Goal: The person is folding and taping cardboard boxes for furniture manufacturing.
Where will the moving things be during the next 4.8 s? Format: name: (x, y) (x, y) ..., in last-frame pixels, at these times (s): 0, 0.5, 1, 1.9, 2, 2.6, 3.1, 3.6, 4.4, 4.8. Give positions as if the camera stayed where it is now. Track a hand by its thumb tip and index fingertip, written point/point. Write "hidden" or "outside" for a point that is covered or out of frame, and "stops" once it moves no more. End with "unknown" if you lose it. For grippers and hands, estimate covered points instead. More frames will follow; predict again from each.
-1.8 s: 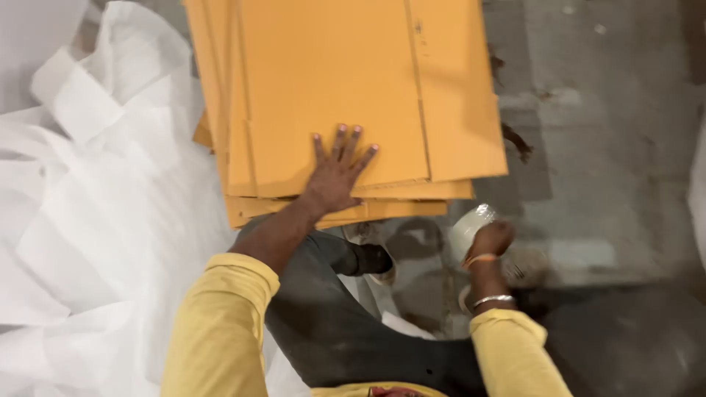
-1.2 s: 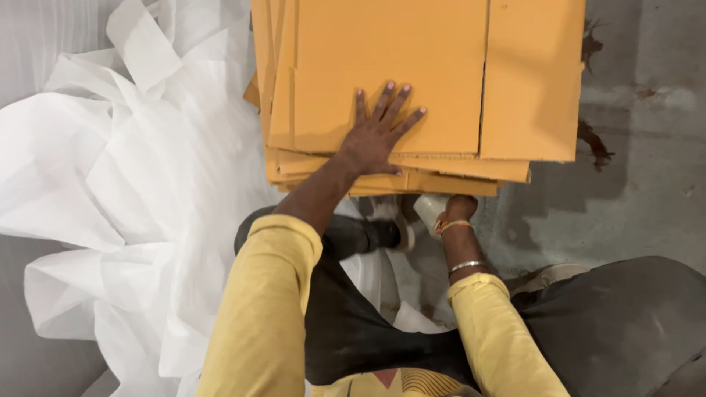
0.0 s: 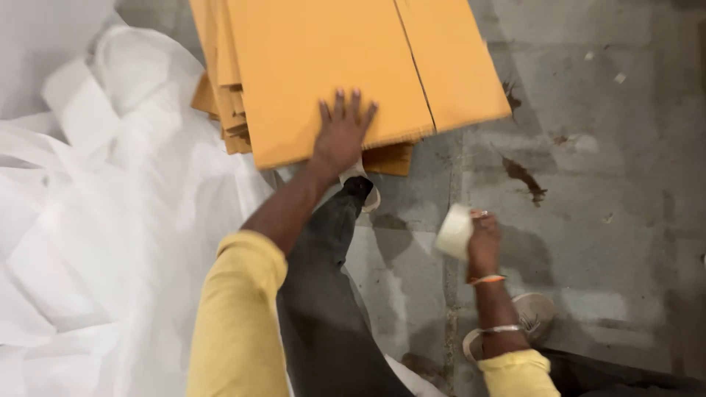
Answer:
orange cardboard box: (359, 61) (531, 202) (634, 304) (576, 321) (580, 307) (611, 351) (601, 361) outside (524, 341) (565, 364)
left hand: (352, 136)/(373, 98) (424, 163)/(451, 88) outside/(702, 91) (626, 265)/(540, 193) (635, 267)/(528, 213) (679, 282)/(563, 232) (588, 324)/(531, 250) outside/(687, 286) outside outside/(683, 211)

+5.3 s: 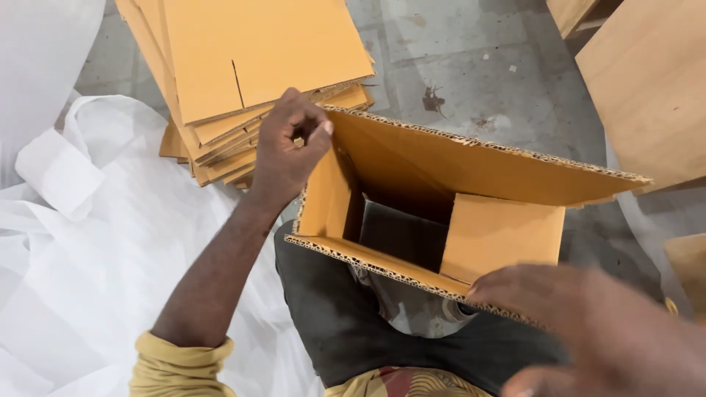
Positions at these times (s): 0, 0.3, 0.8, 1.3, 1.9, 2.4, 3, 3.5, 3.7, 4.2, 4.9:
orange cardboard box: (430, 215) (450, 221) (446, 199) (448, 214) (443, 209) (446, 219) (457, 212) (456, 209) (457, 209) (452, 205) (451, 210)
left hand: (326, 125)/(317, 127) (412, 191)/(390, 188) (424, 226)/(428, 222) (279, 198)/(295, 203) (336, 188)/(322, 166) (353, 209)/(336, 178) (372, 201)/(347, 176) (371, 195)/(354, 168) (358, 196)/(351, 166) (397, 176)/(368, 137) (425, 208)/(389, 164)
right hand: (514, 367)/(488, 289) (486, 314)/(500, 286) (474, 262)/(506, 245) (461, 192)/(469, 183) (584, 171)/(581, 157) (519, 183)/(537, 150) (530, 169)/(537, 156) unknown

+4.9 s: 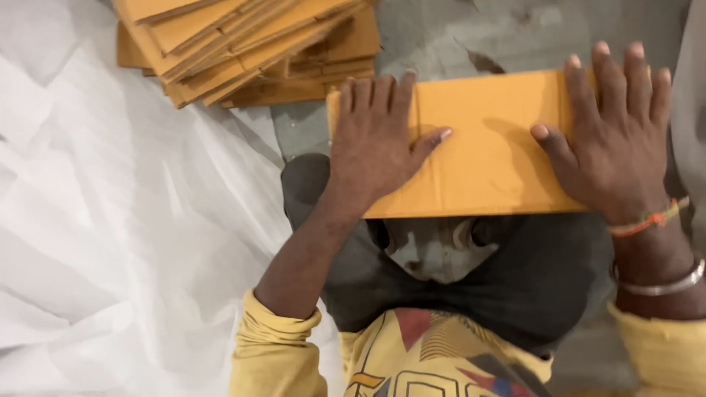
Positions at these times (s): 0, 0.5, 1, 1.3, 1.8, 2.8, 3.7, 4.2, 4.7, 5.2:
orange cardboard box: (485, 146) (503, 133) (500, 123) (506, 118) (510, 101) (501, 110) (519, 134) stops
roll of clear packing tape: hidden hidden hidden hidden hidden hidden (498, 67) (502, 88) (513, 211) (507, 185)
left hand: (449, 138)/(406, 74) (470, 221)/(509, 99) (471, 208)/(499, 90) (462, 197)/(488, 77) (476, 193)/(477, 112) (484, 153)/(465, 113) (521, 73)/(546, 7) (507, 9)/(498, 8) outside/(452, 6) (448, 36)/(429, 30)
right hand: (535, 126)/(574, 64) (538, 115)/(579, 66) (572, 124)/(592, 94) outside/(685, 209) (519, 266)/(519, 265) unknown

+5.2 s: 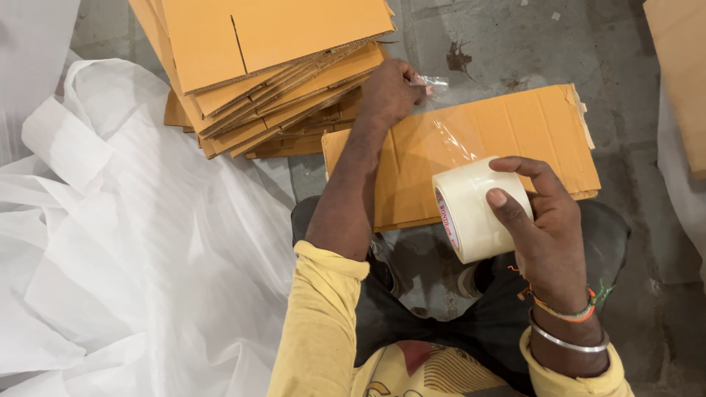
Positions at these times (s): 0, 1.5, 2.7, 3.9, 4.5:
orange cardboard box: (461, 157) (482, 157) (474, 133) (458, 132) (458, 132)
roll of clear packing tape: (482, 210) (470, 258) (466, 225) (461, 261) (473, 262)
left hand: (433, 92)/(417, 89) (485, 98)/(446, 138) (485, 92)/(464, 87) (472, 225)/(469, 221) (472, 222)/(464, 218)
right hand: (493, 193)/(496, 167) (488, 251)/(479, 244) (483, 216)/(487, 210) (472, 228)/(471, 228) (471, 234)/(472, 237)

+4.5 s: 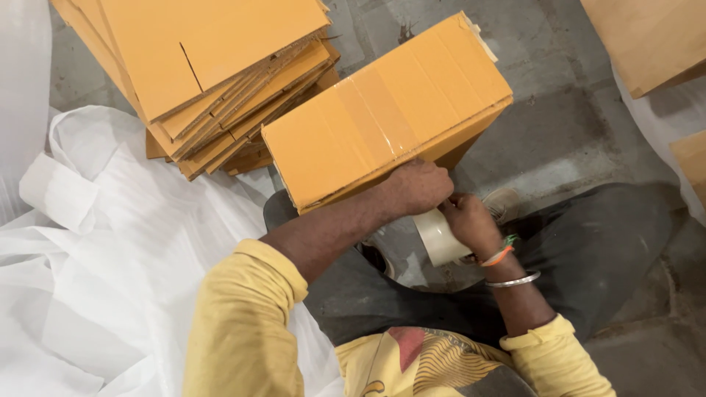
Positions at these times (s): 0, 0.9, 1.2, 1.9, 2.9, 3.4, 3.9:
orange cardboard box: (388, 116) (388, 116) (403, 121) (404, 117) (403, 133) (406, 167) (396, 49)
roll of clear packing tape: (443, 235) (442, 256) (417, 198) (430, 203) (434, 200) (469, 141) (510, 74)
left hand: (434, 198)/(427, 196) (459, 155)/(466, 111) (411, 75)/(381, 54) (409, 72)/(381, 73) (401, 75)/(399, 101) (399, 128)/(388, 124) (254, 168)/(301, 122)
right hand: (435, 209)/(439, 213) (443, 239)/(436, 229) (428, 219)/(442, 178) (450, 201)/(453, 181) (434, 213)/(444, 191) (438, 184)/(425, 180) (467, 97)/(469, 80)

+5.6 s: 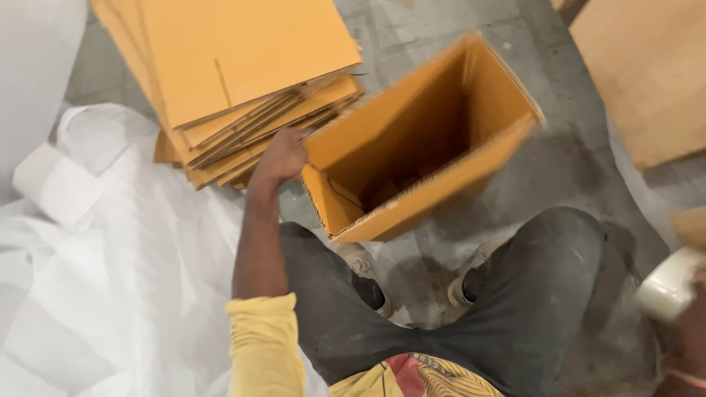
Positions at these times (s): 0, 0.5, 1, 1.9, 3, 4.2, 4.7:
orange cardboard box: (419, 149) (464, 200) (458, 225) (442, 245) (429, 179) (433, 198) (438, 199)
left hand: (307, 152)/(321, 139) (349, 141)/(344, 124) (407, 210)/(392, 217) (425, 245)/(410, 247) (288, 196)/(328, 184) (369, 204)/(338, 186) (375, 208)/(333, 192)

